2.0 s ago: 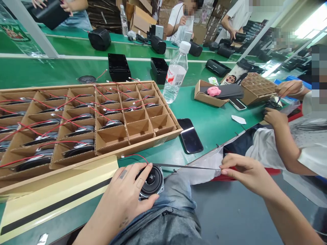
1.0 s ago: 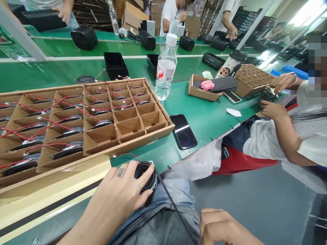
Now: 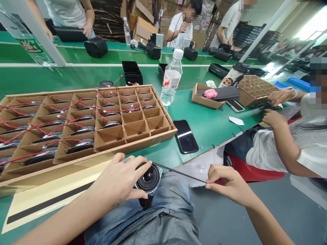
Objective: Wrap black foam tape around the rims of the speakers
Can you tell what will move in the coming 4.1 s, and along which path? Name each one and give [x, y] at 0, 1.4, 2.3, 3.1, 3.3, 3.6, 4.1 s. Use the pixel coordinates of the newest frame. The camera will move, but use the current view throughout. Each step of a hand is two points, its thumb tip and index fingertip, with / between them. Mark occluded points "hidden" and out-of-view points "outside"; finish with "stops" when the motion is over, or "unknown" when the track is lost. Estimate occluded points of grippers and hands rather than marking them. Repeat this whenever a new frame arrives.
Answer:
round black speaker with red wire: [148, 178] [148, 171] stops
black foam tape strip: [179, 173] [169, 155] [171, 166] [168, 159] [166, 155] [167, 158] [171, 170]
left hand: [144, 191]/[150, 163] [147, 184]/[144, 157] [148, 176]/[149, 155] [138, 187]/[155, 160] [141, 186]/[149, 159] [145, 187]/[149, 160] [143, 184]/[151, 160]
right hand: [205, 183]/[210, 188] [190, 153]/[192, 156] [190, 175]/[193, 179] [189, 165]/[181, 160] [183, 148]/[180, 149] [186, 157]/[186, 156] [183, 181]/[184, 179]

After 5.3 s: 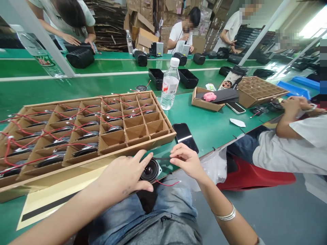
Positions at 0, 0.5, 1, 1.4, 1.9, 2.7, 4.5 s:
black foam tape strip: [161, 158] [160, 159] [162, 164] [163, 169] [162, 172] [161, 173] hidden
left hand: [153, 180]/[154, 156] [146, 187]/[148, 160] [148, 186]/[151, 160] [148, 187]/[154, 163] [150, 187]/[156, 163] [149, 186]/[159, 167] [141, 91]/[135, 93]
right hand: [169, 160]/[169, 158] [169, 161]/[170, 161] [169, 167]/[169, 168] [167, 170]/[168, 171] [165, 174]/[166, 174] [161, 180]/[162, 179] [107, 181]/[109, 178]

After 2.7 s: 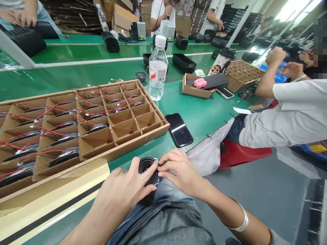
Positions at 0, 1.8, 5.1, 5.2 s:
round black speaker with red wire: hidden hidden [116, 209] [128, 198]
black foam tape strip: [51, 214] hidden hidden [189, 214]
left hand: [147, 183]/[154, 163] [124, 81]/[117, 84] [99, 173]/[111, 178] [117, 163]/[124, 171]
right hand: [158, 177]/[159, 175] [98, 187]/[101, 183] unknown

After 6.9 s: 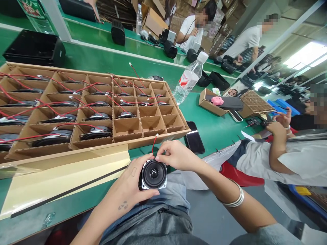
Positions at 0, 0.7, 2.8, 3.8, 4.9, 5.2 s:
black foam tape strip: [163, 162] [172, 154] [181, 181] [183, 159] [184, 182] [176, 192]
left hand: [153, 187]/[152, 156] [154, 182]/[153, 156] [154, 178]/[161, 161] [145, 190]/[152, 157] [148, 183]/[159, 159] [147, 180]/[161, 161]
right hand: [157, 158]/[158, 161] [188, 151]/[187, 156] [209, 223]/[199, 224] [218, 164]/[212, 158] [206, 205]/[208, 208] [197, 230]/[190, 231]

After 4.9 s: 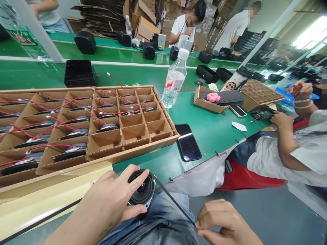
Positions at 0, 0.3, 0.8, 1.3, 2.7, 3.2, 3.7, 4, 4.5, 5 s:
round black speaker with red wire: [141, 188] [142, 188] [142, 180] [139, 182] [142, 183] [141, 183] [143, 184] [143, 178] [140, 181] [141, 183]
black foam tape strip: [174, 200] [165, 213] [166, 190] [162, 166] [165, 172] [165, 186] [162, 200] [161, 172] [154, 161] [156, 168]
left hand: [136, 201]/[146, 173] [135, 198]/[150, 174] [147, 186]/[145, 156] [125, 194]/[142, 165] [136, 199]/[143, 168] [134, 197]/[148, 169] [136, 198]/[154, 175] [146, 188]/[153, 158] [132, 199]/[144, 166] [136, 201]/[141, 168]
right hand: [198, 231]/[201, 235] outside outside/[177, 224] [183, 163]/[180, 162] [186, 178]/[186, 179] [179, 205]/[178, 206] [167, 220]/[164, 222] [168, 182]/[168, 185] [162, 160]/[163, 159] [168, 172]/[168, 173]

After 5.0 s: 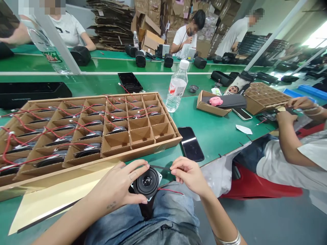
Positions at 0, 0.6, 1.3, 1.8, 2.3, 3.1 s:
round black speaker with red wire: [147, 181] [146, 182] [147, 182] [148, 183] [149, 182] [128, 186]
black foam tape strip: [160, 167] [161, 173] [161, 180] [159, 185] [157, 186] hidden
left hand: [141, 197]/[147, 167] [141, 194]/[150, 168] [142, 192]/[154, 170] [141, 193]/[157, 175] [143, 195]/[159, 178] [125, 202]/[126, 175]
right hand: [171, 171]/[171, 172] [167, 176]/[167, 179] [164, 183]/[163, 186] [162, 187]/[160, 189] [158, 191]/[156, 188] [166, 168]/[158, 166]

